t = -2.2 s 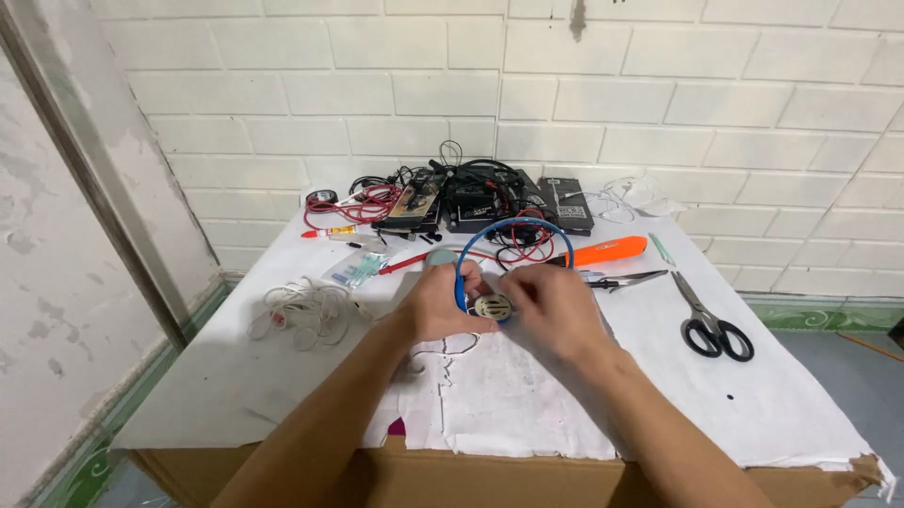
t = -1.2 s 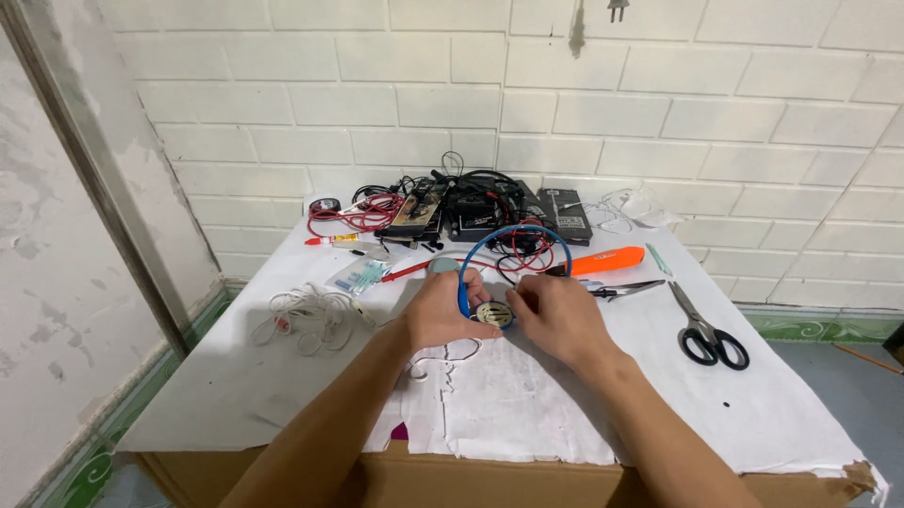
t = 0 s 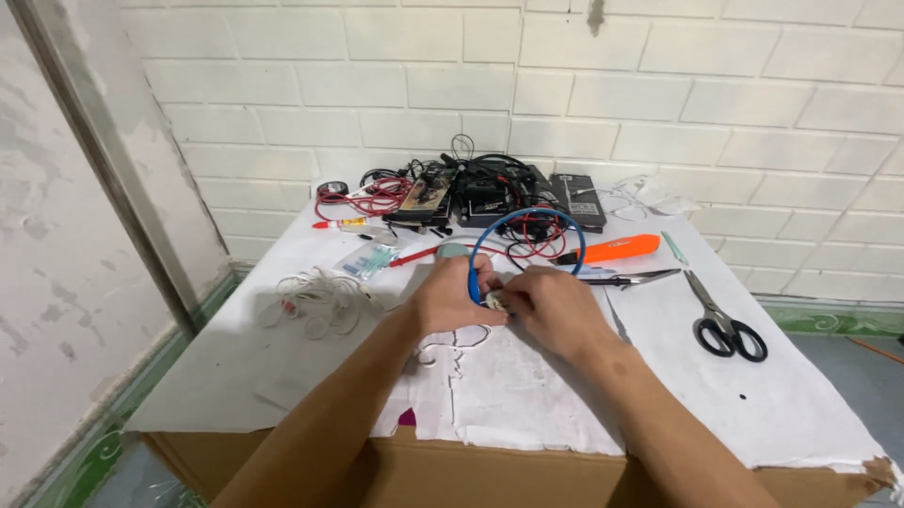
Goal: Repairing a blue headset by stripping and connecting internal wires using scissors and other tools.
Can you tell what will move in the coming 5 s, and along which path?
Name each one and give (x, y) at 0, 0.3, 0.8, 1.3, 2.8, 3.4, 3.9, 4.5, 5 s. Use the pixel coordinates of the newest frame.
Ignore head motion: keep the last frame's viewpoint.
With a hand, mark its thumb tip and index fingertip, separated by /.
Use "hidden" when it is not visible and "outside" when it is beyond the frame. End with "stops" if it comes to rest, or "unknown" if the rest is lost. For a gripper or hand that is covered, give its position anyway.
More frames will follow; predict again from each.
cotton swab: hidden hidden hidden (513, 301) (515, 299) (511, 278) (507, 260) (504, 280) (498, 282)
right hand: (511, 300)/(505, 296) (505, 307)/(506, 309) (512, 289)/(511, 294) (518, 315)/(515, 311) (521, 306)/(518, 302) (510, 303)/(513, 281) (503, 307)/(501, 286) (505, 288)/(502, 286) (501, 300)/(496, 291)

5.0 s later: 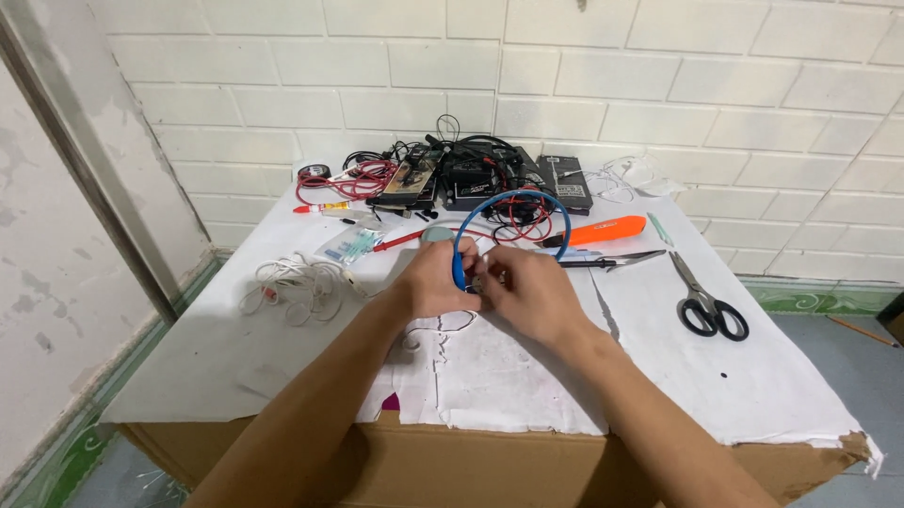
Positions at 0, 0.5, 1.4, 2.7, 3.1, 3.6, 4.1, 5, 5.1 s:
cotton swab: (486, 264) (507, 256) (521, 252) (522, 250) (501, 258) (506, 257) (508, 261) (505, 251) (504, 245)
right hand: (489, 282)/(484, 274) (502, 268)/(496, 271) (517, 265)/(511, 263) (514, 265)/(506, 262) (498, 264)/(491, 261) (509, 262)/(500, 257) (499, 274)/(489, 271) (515, 265)/(508, 262) (521, 258)/(509, 255)

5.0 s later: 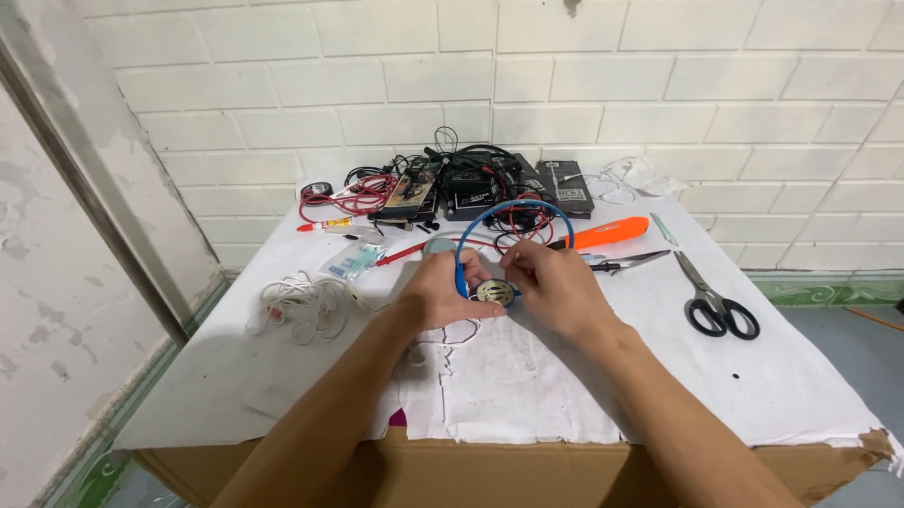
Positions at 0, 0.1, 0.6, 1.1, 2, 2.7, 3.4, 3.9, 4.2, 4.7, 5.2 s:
blue headset: (510, 251) (511, 251) (511, 250) (511, 252) (511, 251) (510, 253) (512, 249) (504, 246) (491, 241) (486, 244) (481, 244)
cotton swab: (504, 260) (504, 254) (505, 263) (495, 270) (506, 260) (502, 256) (509, 254) (552, 233) (572, 219) (551, 273) (529, 328)
left hand: (500, 313)/(473, 288) (499, 314)/(472, 288) (500, 313)/(468, 286) (501, 314)/(467, 285) (501, 314)/(469, 286) (499, 314)/(468, 288) (500, 314)/(470, 286) (494, 290)/(476, 274) (483, 249)/(461, 233) (472, 258)/(458, 255) (444, 237)/(455, 247)
right hand: (515, 273)/(508, 270) (521, 265)/(509, 263) (492, 273)/(485, 267) (491, 281)/(489, 287) (510, 274)/(508, 285) (507, 274)/(498, 272) (514, 269)/(509, 269) (544, 241)/(540, 234) (556, 232)/(560, 222) (533, 266)/(532, 269) (518, 288)/(523, 299)

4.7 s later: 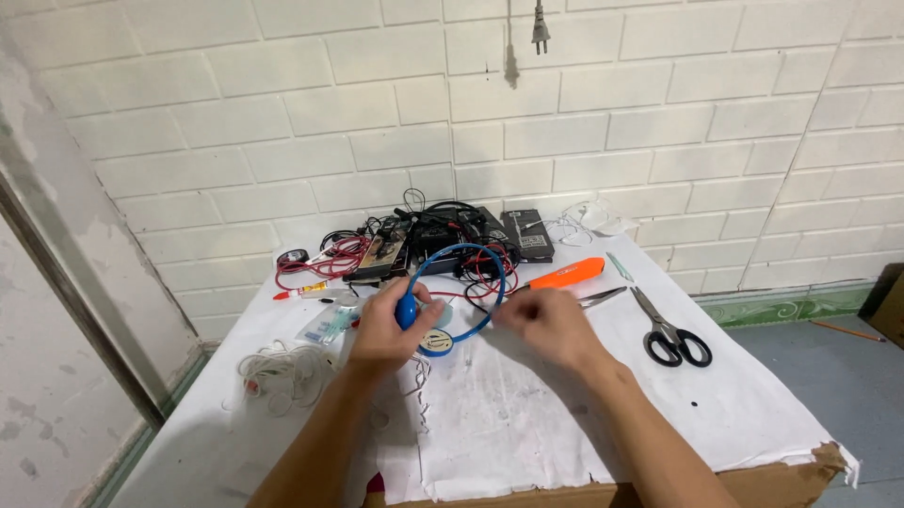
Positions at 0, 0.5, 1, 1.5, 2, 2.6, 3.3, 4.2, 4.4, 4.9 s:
blue headset: (452, 298) (446, 298) (458, 311) (460, 309) (465, 307) (414, 265) (449, 281) (455, 283) (457, 283) (449, 278)
cotton swab: (510, 320) (493, 375) stops
toothbrush with pale blue neck: (553, 302) (553, 302) hidden hidden hidden hidden (489, 299) (481, 305) (481, 306) (473, 319)
left hand: (440, 312)/(426, 310) (411, 295)/(423, 303) (427, 334)/(444, 310) (454, 369)/(428, 337) (450, 350)/(427, 326) (440, 313)/(398, 304) (441, 319)/(420, 292) (453, 321)/(433, 292) (455, 324)/(432, 301) (458, 325)/(430, 301)
right hand: (498, 314)/(497, 317) (484, 337)/(492, 347) (498, 316)/(498, 311) (503, 295)/(500, 297) (506, 309)/(515, 302) (502, 292)/(496, 283) (497, 305)/(491, 298) (491, 305)/(487, 314) (494, 307)/(485, 314) (474, 331)/(474, 318)

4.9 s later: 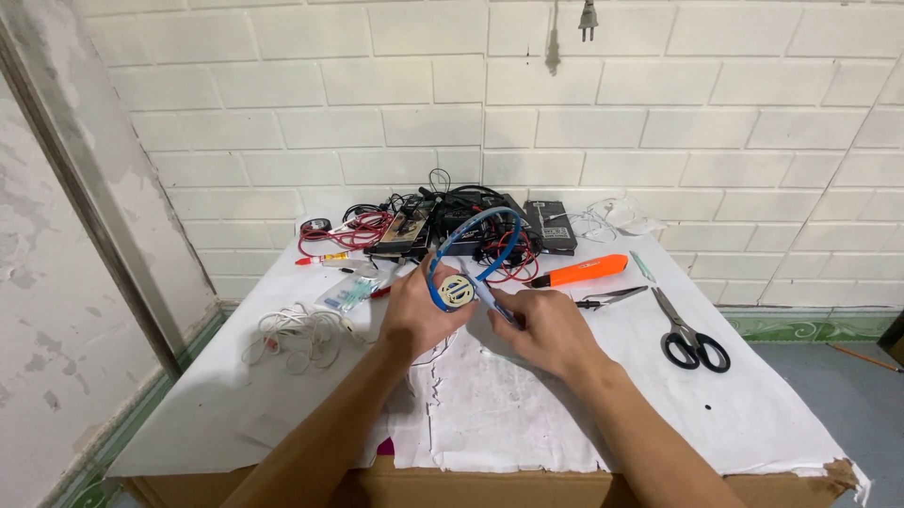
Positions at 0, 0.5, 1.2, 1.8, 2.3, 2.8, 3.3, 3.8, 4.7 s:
toothbrush with pale blue neck: (493, 302) (491, 295) (490, 282) (483, 275) (476, 289) (476, 285) (477, 284) (489, 268) (482, 276)
left hand: (476, 307)/(451, 281) (470, 303)/(440, 261) (466, 301)/(446, 276) (463, 295)/(439, 268) stops
right hand: (493, 314)/(493, 302) (492, 305)/(496, 303) (497, 310)/(496, 288) (504, 317)/(489, 290) (491, 316)/(477, 282) (496, 316)/(478, 285) (496, 318)/(479, 287) (512, 305)/(488, 269) (504, 313)/(478, 274)

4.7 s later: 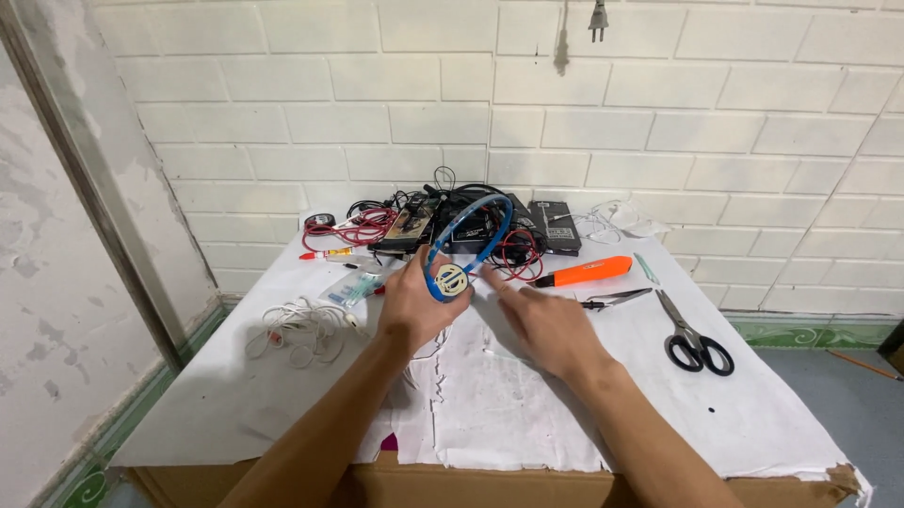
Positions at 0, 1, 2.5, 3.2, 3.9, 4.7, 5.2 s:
blue headset: (466, 248) (469, 249) (471, 251) (478, 258) (484, 263) (482, 261) (478, 259)
toothbrush with pale blue neck: (487, 274) (493, 259) (526, 256) (527, 270) (550, 250) stops
right hand: (509, 311)/(484, 271) (518, 298)/(496, 261) (544, 277)/(536, 244) (529, 277)/(542, 282) (554, 256)/(554, 253) (551, 257)/(554, 253) (547, 261)/(552, 252)

